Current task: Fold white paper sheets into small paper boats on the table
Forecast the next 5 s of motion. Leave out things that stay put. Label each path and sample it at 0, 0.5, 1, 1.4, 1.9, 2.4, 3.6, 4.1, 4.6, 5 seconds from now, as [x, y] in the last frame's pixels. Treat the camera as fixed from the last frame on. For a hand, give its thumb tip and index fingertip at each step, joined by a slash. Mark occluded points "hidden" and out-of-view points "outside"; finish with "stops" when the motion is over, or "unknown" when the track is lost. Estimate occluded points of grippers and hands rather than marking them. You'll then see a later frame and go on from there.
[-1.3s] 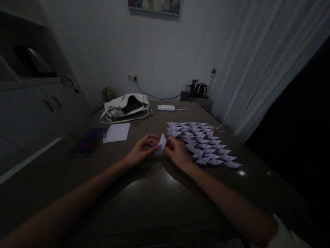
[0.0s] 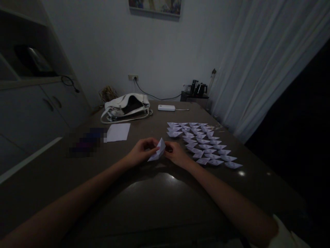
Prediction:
white paper boat: [158, 150] [161, 146] [161, 145] [160, 150] [159, 150] [160, 149] [159, 138] [158, 146] stops
left hand: [161, 149]/[159, 148] [161, 147]/[160, 144] [158, 148]/[161, 145] [159, 152]/[162, 149] [158, 150]/[161, 150] [158, 148]/[158, 149] [157, 144]/[155, 145] [158, 149]/[158, 147] [156, 150]/[156, 147] [154, 149]/[156, 148]
right hand: [157, 151]/[156, 150] [160, 148]/[157, 147] [160, 147]/[160, 146] [157, 152]/[159, 149] [157, 151]/[159, 150] [158, 150]/[158, 148] [161, 148]/[161, 154] [153, 165]/[156, 166] [151, 169]/[161, 172] [154, 162]/[157, 163]

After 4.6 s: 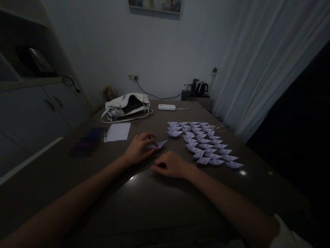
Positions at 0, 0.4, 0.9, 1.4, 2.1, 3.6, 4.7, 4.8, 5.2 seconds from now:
white paper boat: [158, 145] [160, 146] [161, 148] [161, 148] [161, 148] [168, 141] [174, 139] stops
right hand: [152, 169]/[161, 172] [155, 162]/[158, 163] [167, 150]/[164, 149] [167, 150]/[164, 149] [165, 150]/[163, 149] [177, 141]/[174, 142] [183, 139]/[180, 139] stops

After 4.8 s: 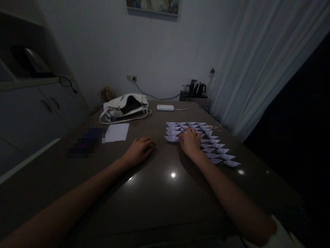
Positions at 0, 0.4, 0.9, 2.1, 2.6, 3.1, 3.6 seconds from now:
stack of white paper sheets: [117, 133] [117, 133] [117, 133] [117, 133] [116, 133] [119, 133] [125, 137]
left hand: [153, 148]/[156, 146] [153, 148]/[155, 147] [153, 148]/[155, 147] [118, 139]/[115, 133] [121, 140]/[121, 137] [121, 138]/[122, 139] [133, 143]/[126, 136]
right hand: [182, 138]/[178, 139] [182, 137]/[179, 138] [182, 138]/[179, 139] [174, 139]/[169, 138] [173, 140]/[168, 139] [170, 142]/[166, 141] [170, 142]/[165, 141]

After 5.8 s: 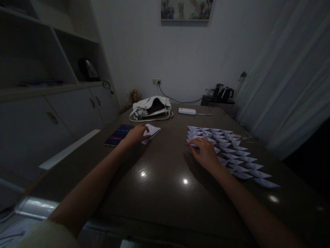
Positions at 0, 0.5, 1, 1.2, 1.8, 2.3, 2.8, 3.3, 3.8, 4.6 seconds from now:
white paper sheet: [151, 130] [150, 130] [148, 128] [145, 116] [154, 124] [151, 128] [151, 131] [150, 129] [149, 129] [175, 132]
left hand: [151, 136]/[149, 133] [150, 134]/[148, 134] [145, 128]/[144, 131] [141, 121]/[140, 123] [147, 122]/[147, 124] [146, 126]/[144, 128] [146, 128]/[146, 129] [152, 136]/[149, 136] [152, 136]/[148, 136] [167, 131]/[162, 130]
right hand: [192, 146]/[188, 145] [192, 146]/[187, 145] [192, 146]/[187, 145] [192, 146]/[187, 145] [192, 146]/[188, 145] [192, 146]/[187, 145] [192, 147]/[187, 145] [192, 147]/[187, 145] [192, 147]/[187, 146] [186, 143]/[187, 135]

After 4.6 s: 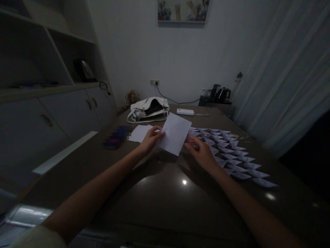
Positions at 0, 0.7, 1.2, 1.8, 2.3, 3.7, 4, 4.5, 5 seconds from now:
white paper sheet: [174, 134] [177, 146] [175, 153] [173, 155] [178, 164] [181, 156] [181, 160] stops
left hand: [166, 133]/[161, 132] [170, 143]/[168, 139] [168, 137]/[171, 141] [172, 147]/[173, 140] [179, 153]/[180, 147] [180, 151]/[178, 147] [180, 154]/[179, 150] stops
right hand: [185, 144]/[186, 137] [186, 145]/[182, 142] [187, 151]/[178, 148] [189, 147]/[179, 142] [179, 151]/[179, 152] [184, 145]/[184, 148] [184, 146]/[185, 151] [185, 145]/[186, 153] [185, 145]/[187, 153]

